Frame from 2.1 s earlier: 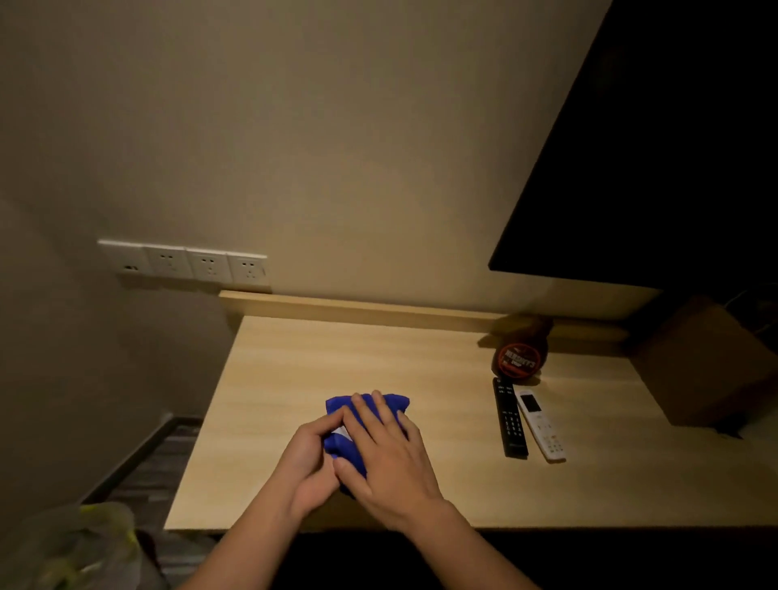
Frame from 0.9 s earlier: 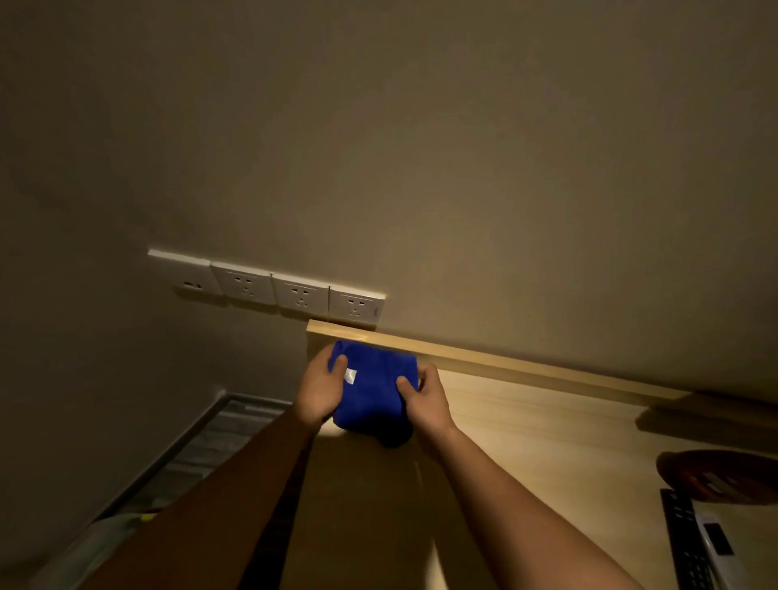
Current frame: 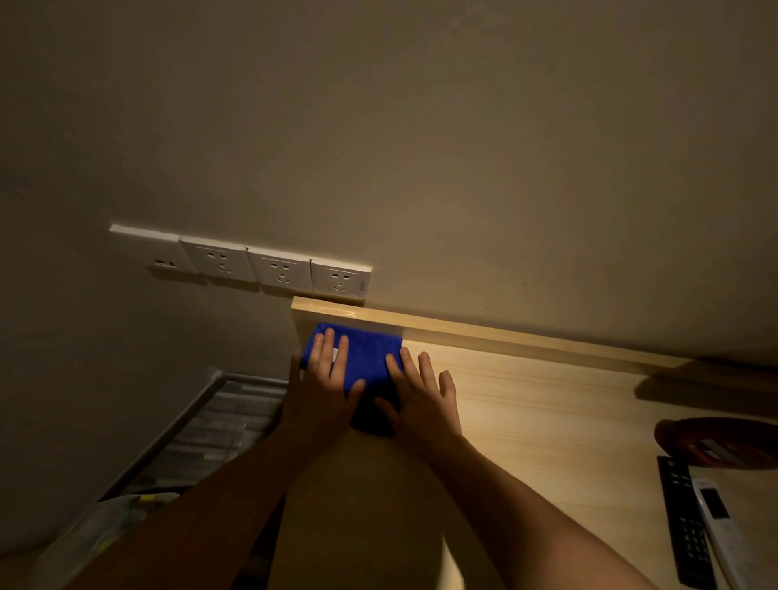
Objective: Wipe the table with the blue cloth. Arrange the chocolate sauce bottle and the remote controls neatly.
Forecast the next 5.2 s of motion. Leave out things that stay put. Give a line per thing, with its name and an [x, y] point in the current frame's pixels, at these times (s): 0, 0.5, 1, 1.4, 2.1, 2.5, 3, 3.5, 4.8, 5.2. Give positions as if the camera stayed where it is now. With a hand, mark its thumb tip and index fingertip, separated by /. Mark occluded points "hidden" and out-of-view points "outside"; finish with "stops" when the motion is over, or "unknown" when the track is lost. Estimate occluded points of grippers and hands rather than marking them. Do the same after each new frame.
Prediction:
brown Hershey's chocolate syrup bottle: [723, 443] [723, 443] [723, 443] [730, 443] [703, 426] [612, 394] [480, 356] [436, 339] stops
left hand: [360, 384]/[342, 351] [506, 427]/[469, 364] [765, 516]/[700, 449] [749, 468]/[711, 407] [691, 436]/[687, 411] [604, 408]/[599, 380] [468, 371]/[465, 347] [421, 352]/[415, 330] [483, 556]/[431, 495] [479, 557]/[425, 496]
right hand: [377, 401]/[392, 357] [526, 447]/[547, 399] outside outside [763, 456]/[762, 426] [658, 417]/[656, 379] [505, 368]/[501, 334] [450, 348]/[447, 317] [639, 519]/[659, 496] [670, 548]/[703, 559]

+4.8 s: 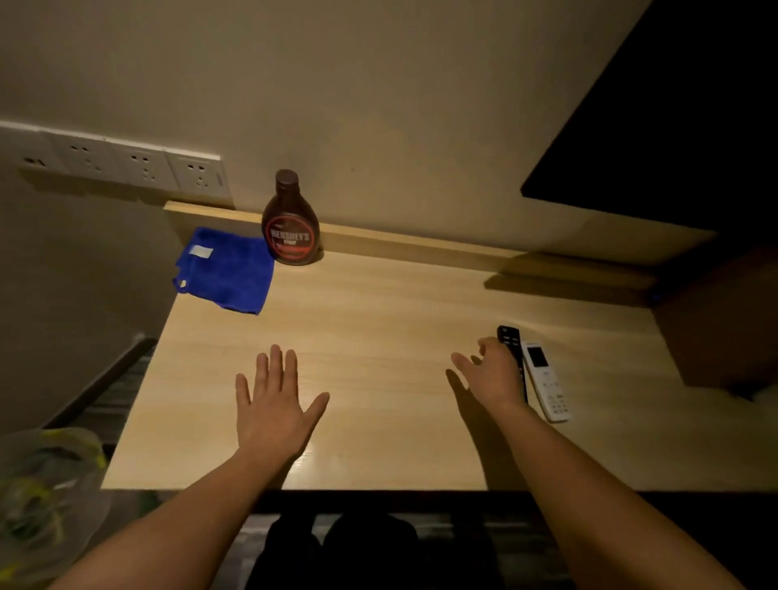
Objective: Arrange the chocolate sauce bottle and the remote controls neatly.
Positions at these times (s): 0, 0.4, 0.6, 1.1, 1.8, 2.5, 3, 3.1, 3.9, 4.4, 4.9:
black remote control: [514, 355] [512, 368] [511, 366] [420, 332] [283, 305] [276, 302] stops
white remote control: [546, 381] [546, 381] [546, 381] [546, 381] [546, 381] [546, 381] [546, 381] [546, 381] [545, 379] [531, 377] [420, 333]
left hand: [323, 388]/[285, 350] [322, 392]/[281, 353] [322, 392]/[280, 353] [258, 387]/[198, 351] [256, 388]/[196, 354] [255, 389]/[197, 354] [255, 389]/[195, 353] [255, 389]/[195, 355] [370, 406]/[319, 359] stops
right hand: [453, 352]/[479, 342] [494, 387]/[522, 396] [496, 392]/[518, 395] [404, 360]/[420, 362] [262, 332]/[287, 323] [251, 321]/[282, 318] [376, 357]/[399, 352] [420, 367]/[441, 364] [534, 401]/[559, 396] [516, 394]/[542, 397] [403, 350]/[427, 351]

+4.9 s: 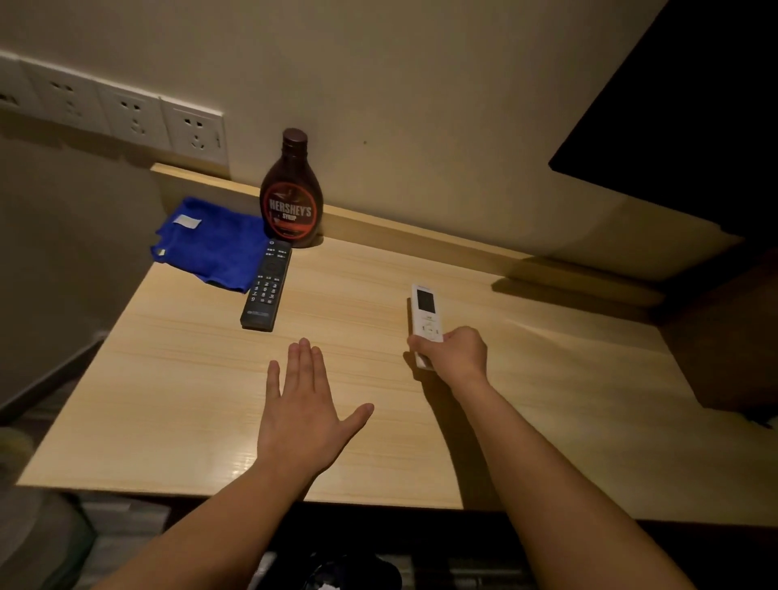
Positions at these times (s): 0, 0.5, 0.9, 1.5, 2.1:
white remote control: [427, 324] [328, 301] [301, 288] [298, 282] [298, 279]
left hand: [368, 397]/[311, 343] [265, 372]/[192, 326] stops
right hand: [409, 339]/[435, 345] [306, 315]/[337, 318] [281, 297]/[308, 303] [278, 289]/[301, 303] [281, 287]/[305, 306]

